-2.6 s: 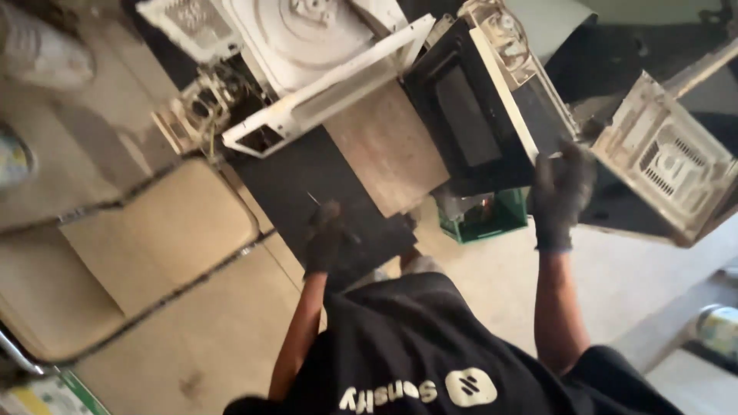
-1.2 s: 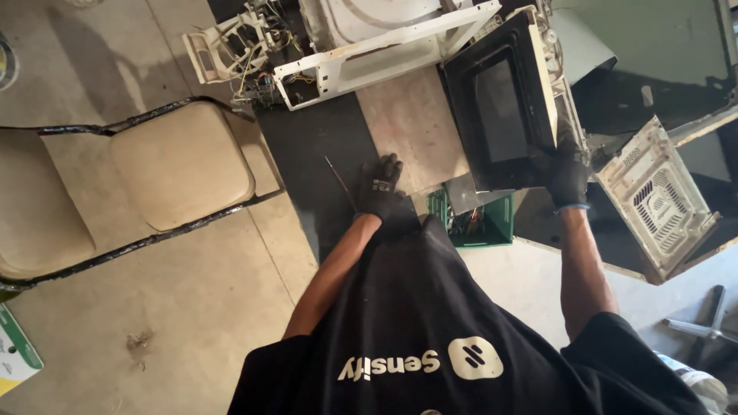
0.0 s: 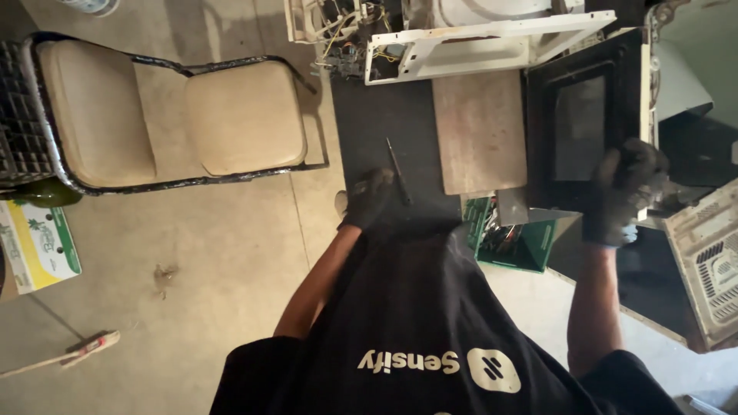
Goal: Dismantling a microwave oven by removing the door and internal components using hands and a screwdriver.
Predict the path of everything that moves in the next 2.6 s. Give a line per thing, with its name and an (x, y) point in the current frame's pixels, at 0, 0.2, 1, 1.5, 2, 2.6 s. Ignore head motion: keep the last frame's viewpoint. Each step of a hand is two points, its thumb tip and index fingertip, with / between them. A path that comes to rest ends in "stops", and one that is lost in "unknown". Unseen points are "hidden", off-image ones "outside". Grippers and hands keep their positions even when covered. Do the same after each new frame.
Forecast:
white microwave oven body: (484, 35) (484, 35) (484, 35) (484, 35) (484, 35) (465, 15)
left hand: (390, 181)/(385, 173) (366, 181)/(369, 174) (365, 173)/(371, 168) (384, 183)/(389, 179) (370, 144)/(370, 131) (348, 54)/(335, 43)
right hand: (622, 153)/(630, 143) (563, 145)/(572, 140) (669, 188)/(667, 185) (614, 211)/(627, 202) (583, 205)/(615, 213) (570, 187)/(583, 195)

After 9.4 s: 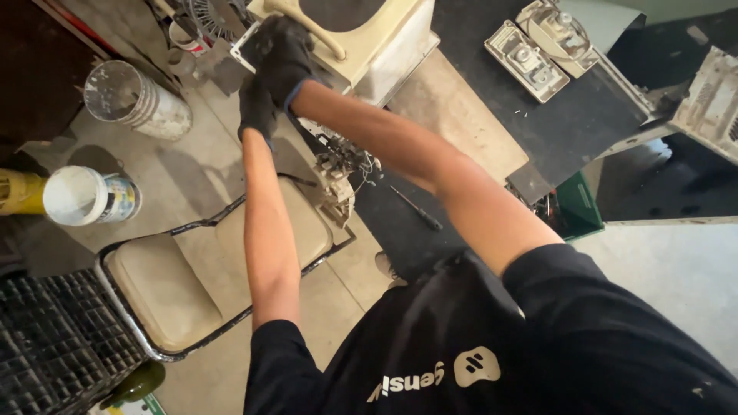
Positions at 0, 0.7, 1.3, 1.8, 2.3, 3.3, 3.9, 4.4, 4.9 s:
white microwave oven body: (352, 58) (361, 85) (396, 74) (396, 68) (391, 76) (391, 76) (391, 76) (379, 78) (417, 23)
cream microwave door with dark window: (346, 25) (355, 67) hidden hidden hidden hidden hidden (316, 100) outside
screwdriver with black handle: (416, 209) (423, 212) (447, 189) (473, 143) (471, 144) (472, 146) (474, 143) (476, 148) (482, 157)
plastic bracket with tangled wires: (344, 173) (344, 173) (344, 173) (344, 173) hidden hidden hidden (314, 151) (314, 151)
left hand: (263, 72)/(275, 73) (285, 97)/(277, 94) (364, 180)/(361, 183) (341, 114)/(302, 116) unknown
right hand: (265, 43)/(270, 39) (424, 217)/(433, 211) (462, 197)/(457, 188) (490, 149)/(477, 139) (489, 149)/(478, 136) (493, 148)/(481, 141) (495, 145)/(483, 137) (500, 152)/(484, 142) (504, 155)/(491, 146)

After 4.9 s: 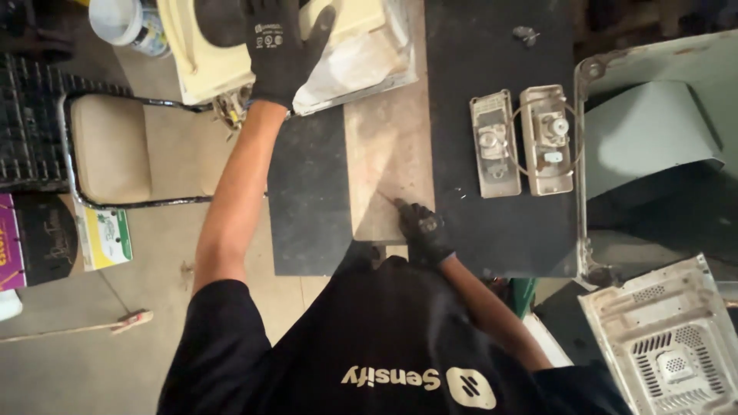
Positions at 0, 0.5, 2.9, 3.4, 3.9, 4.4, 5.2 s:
white microwave oven body: (323, 58) (347, 48) hidden hidden (297, 57) (301, 43) (306, 32)
cream microwave door with dark window: (254, 29) (285, 7) hidden hidden (268, 3) outside outside
screwdriver with black handle: (395, 203) (399, 198) (376, 68) (377, 75) (381, 61) (388, 68) (387, 77)
left hand: (329, 6)/outside (309, 19)/outside unknown
right hand: (406, 215)/(397, 201) (409, 204)/(398, 197) (382, 90)/(377, 72) (382, 88)/(378, 88) (384, 76)/(377, 61) (401, 71)/(394, 77) (384, 91)/(374, 90)

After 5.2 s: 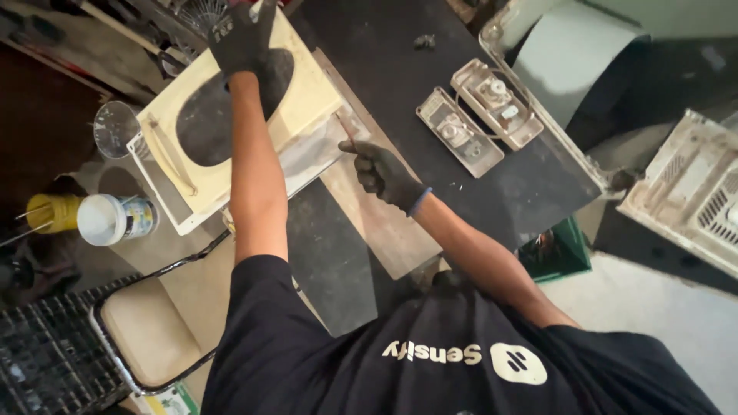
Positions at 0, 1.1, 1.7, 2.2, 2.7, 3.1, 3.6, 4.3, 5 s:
left hand: (269, 3)/(252, 19) outside (266, 2)/outside outside outside outside outside outside/(257, 1) outside/(253, 0)
right hand: (353, 148)/(345, 151) (365, 143)/(365, 128) (366, 150)/(359, 130) (363, 141)/(363, 139) (363, 145)/(359, 123) (371, 151)/(353, 127) (364, 138)/(348, 135) (367, 147)/(366, 153) (373, 145)/(366, 138)

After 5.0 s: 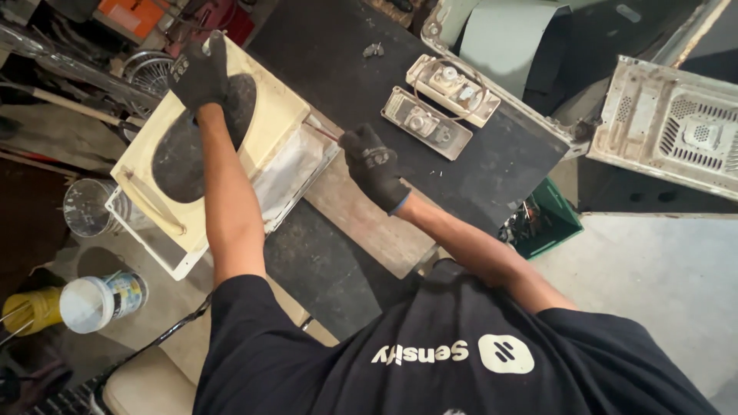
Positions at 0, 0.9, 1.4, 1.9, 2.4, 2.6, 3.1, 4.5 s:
screwdriver with black handle: (334, 138) (338, 142) (342, 147) (336, 142) (334, 141) (336, 140) (334, 143) (341, 152)
left hand: (213, 37)/(204, 45) (218, 35)/(204, 44) (221, 34)/(201, 48) (218, 34)/(210, 48) (217, 33)/(208, 53) (218, 33)/(208, 50) (222, 41)/(211, 53) (251, 133)/(248, 114)
right hand: (349, 152)/(341, 146) (352, 146)/(357, 151) (352, 150)/(359, 162) (348, 147)/(353, 153) (344, 145)/(353, 154) (349, 149)/(345, 143) (345, 157)/(341, 141) (354, 164)/(356, 142)

